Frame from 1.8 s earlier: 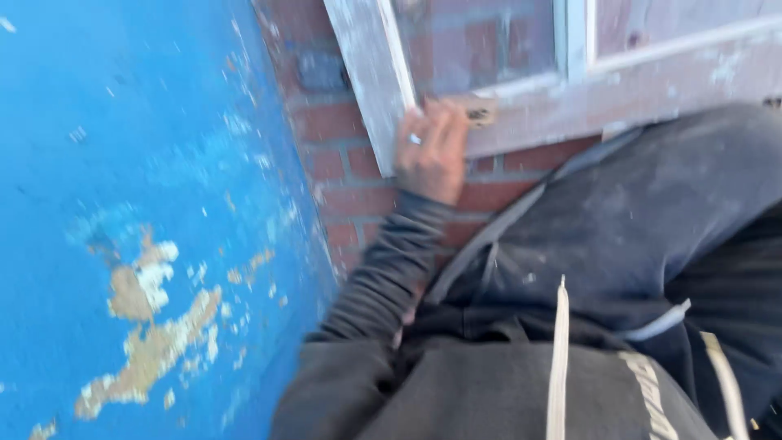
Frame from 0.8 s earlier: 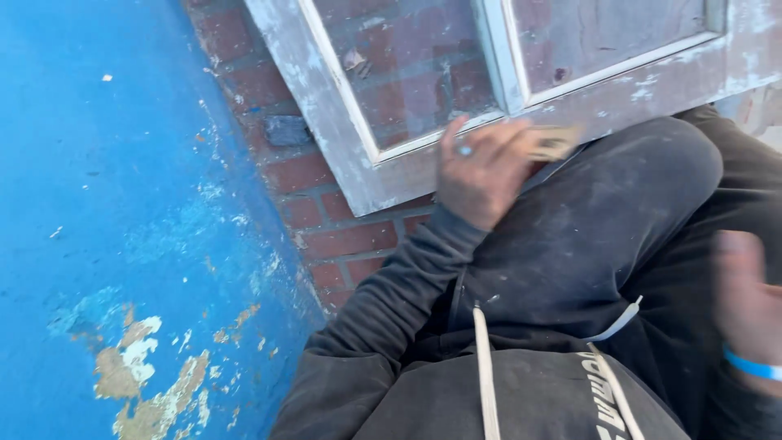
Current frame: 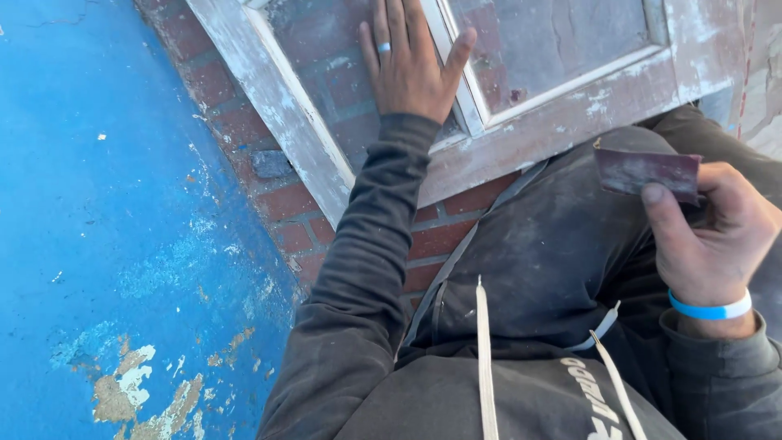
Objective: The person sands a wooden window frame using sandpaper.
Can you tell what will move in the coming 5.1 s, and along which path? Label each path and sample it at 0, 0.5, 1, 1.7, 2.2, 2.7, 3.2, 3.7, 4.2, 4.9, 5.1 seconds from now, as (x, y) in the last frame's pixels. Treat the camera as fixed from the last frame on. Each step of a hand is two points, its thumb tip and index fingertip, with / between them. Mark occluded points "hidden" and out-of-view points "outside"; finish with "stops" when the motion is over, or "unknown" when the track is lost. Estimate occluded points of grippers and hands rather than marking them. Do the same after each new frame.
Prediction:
folded maroon sandpaper with tan backing: (646, 174) (642, 187) (685, 190) (690, 227) (700, 236) (673, 221) (565, 221) (555, 99) (550, 102) stops
left hand: (473, 41)/outside (491, 159)/(468, 100) unknown
right hand: (652, 185)/(668, 187) (643, 191)/(663, 195) (686, 208)/(696, 209) (694, 239)/(712, 235) (701, 249)/(717, 243) (693, 226)/(707, 216) (590, 245)/(597, 227) (632, 220)/(696, 163) (643, 223)/(704, 165) (642, 226)/(704, 174) (645, 228)/(705, 177)

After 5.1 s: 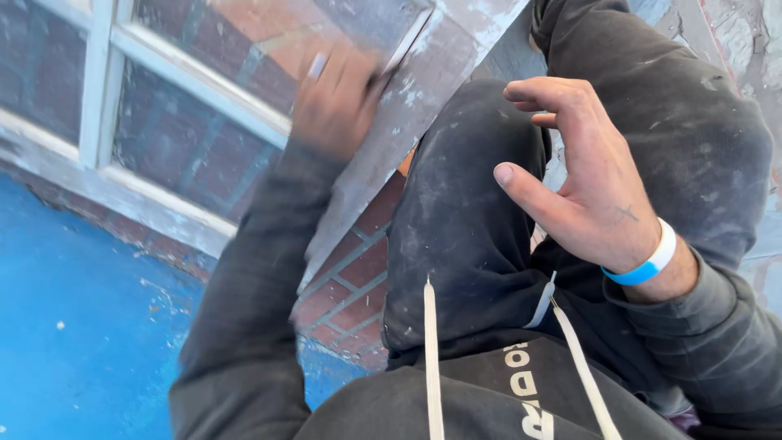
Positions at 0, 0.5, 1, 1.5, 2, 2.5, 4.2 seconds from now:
folded maroon sandpaper with tan backing: (375, 76) (419, 30) (356, 108) (370, 87) outside (380, 53) (479, 130)
left hand: (387, 76)/(379, 60) (391, 62)/(387, 46) (371, 99)/(365, 87) (390, 71)/(386, 52) (415, 22)/(405, 4) (389, 57)/(377, 41) (246, 122)/(221, 114)
right hand: (505, 169)/(518, 88) (506, 168)/(521, 86) (513, 170)/(528, 85) (529, 166)/(542, 82) (522, 176)/(531, 91) (526, 180)/(528, 92) (507, 142)/(498, 137)

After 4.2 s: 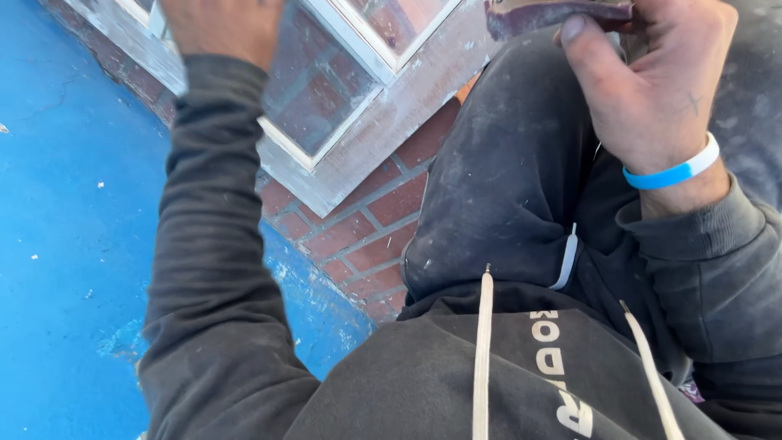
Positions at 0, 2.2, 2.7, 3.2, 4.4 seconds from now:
folded maroon sandpaper with tan backing: (557, 13) outside outside outside outside
left hand: (299, 8)/outside outside unknown
right hand: (585, 31)/(576, 25) (595, 20)/outside (594, 14)/outside (614, 4)/outside outside

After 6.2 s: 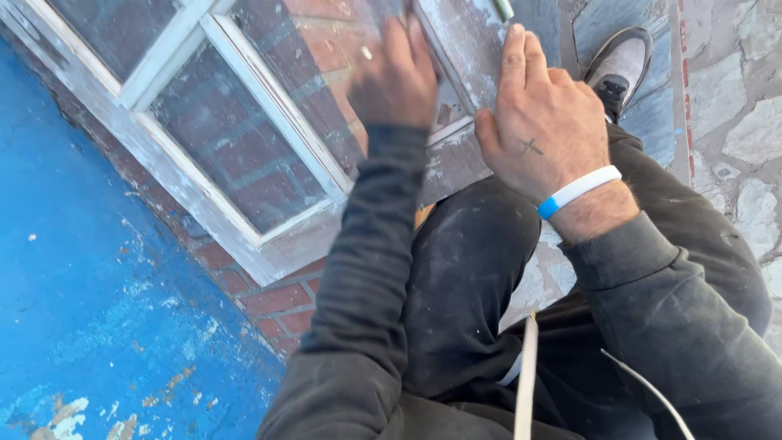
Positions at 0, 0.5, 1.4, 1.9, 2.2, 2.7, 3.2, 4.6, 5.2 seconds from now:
folded maroon sandpaper with tan backing: (408, 15) hidden hidden outside outside outside hidden hidden (445, 67)
right hand: (490, 109)/(526, 24) (494, 105)/(536, 15) (489, 95)/outside (487, 100)/outside (485, 96)/outside (486, 100)/outside (484, 95)/outside (490, 62)/outside (483, 62)/(513, 19)

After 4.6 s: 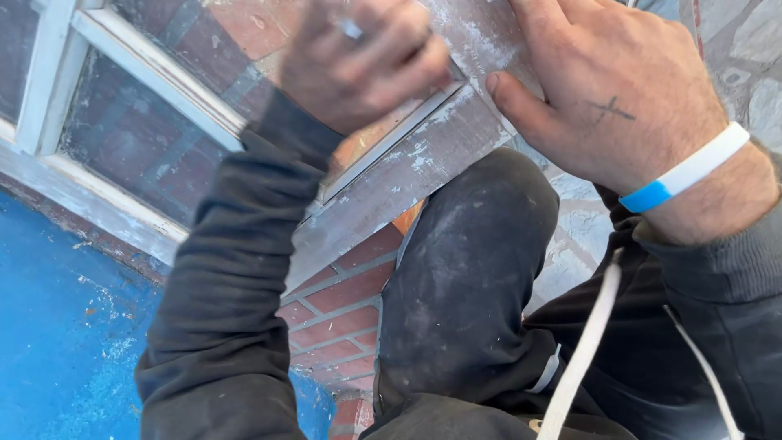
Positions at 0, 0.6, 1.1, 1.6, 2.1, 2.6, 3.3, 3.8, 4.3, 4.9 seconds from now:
folded maroon sandpaper with tan backing: hidden (428, 81) (387, 24) (424, 85) (400, 107) (352, 150) (420, 213) (443, 214) (461, 248) (574, 272)
left hand: (416, 65)/(406, 56) (384, 56)/(384, 50) (381, 59)/(401, 47) (372, 67)/(392, 57) (371, 56)/(378, 45) (339, 130)/(345, 113) (395, 235)/(422, 214) (408, 233)/(434, 187) (426, 241)/(421, 220) (547, 208)/(554, 197)
right hand: (497, 82)/outside (485, 78)/(519, 13) (481, 86)/(512, 11) (478, 98)/(513, 24) (480, 97)/(514, 27) (378, 267)/(383, 190) (416, 257)/(442, 216) (443, 232)/(458, 215) (489, 274)/(453, 252) (638, 346)/(687, 366)

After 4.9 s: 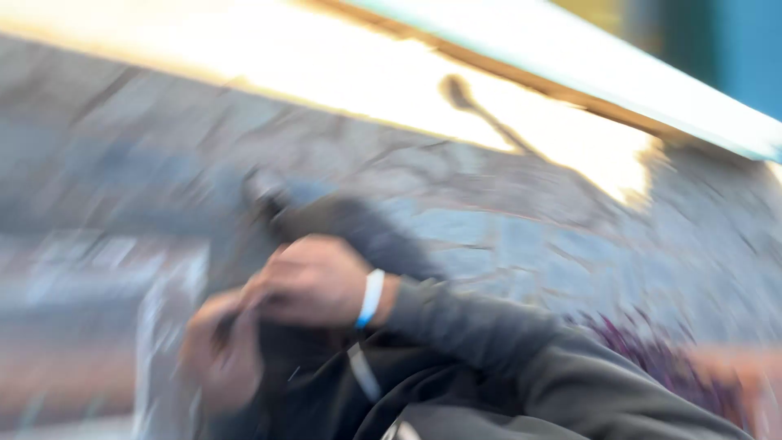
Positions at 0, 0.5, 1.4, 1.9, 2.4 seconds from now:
folded maroon sandpaper with tan backing: (238, 318) (202, 340) (149, 373) (170, 350) (158, 348)

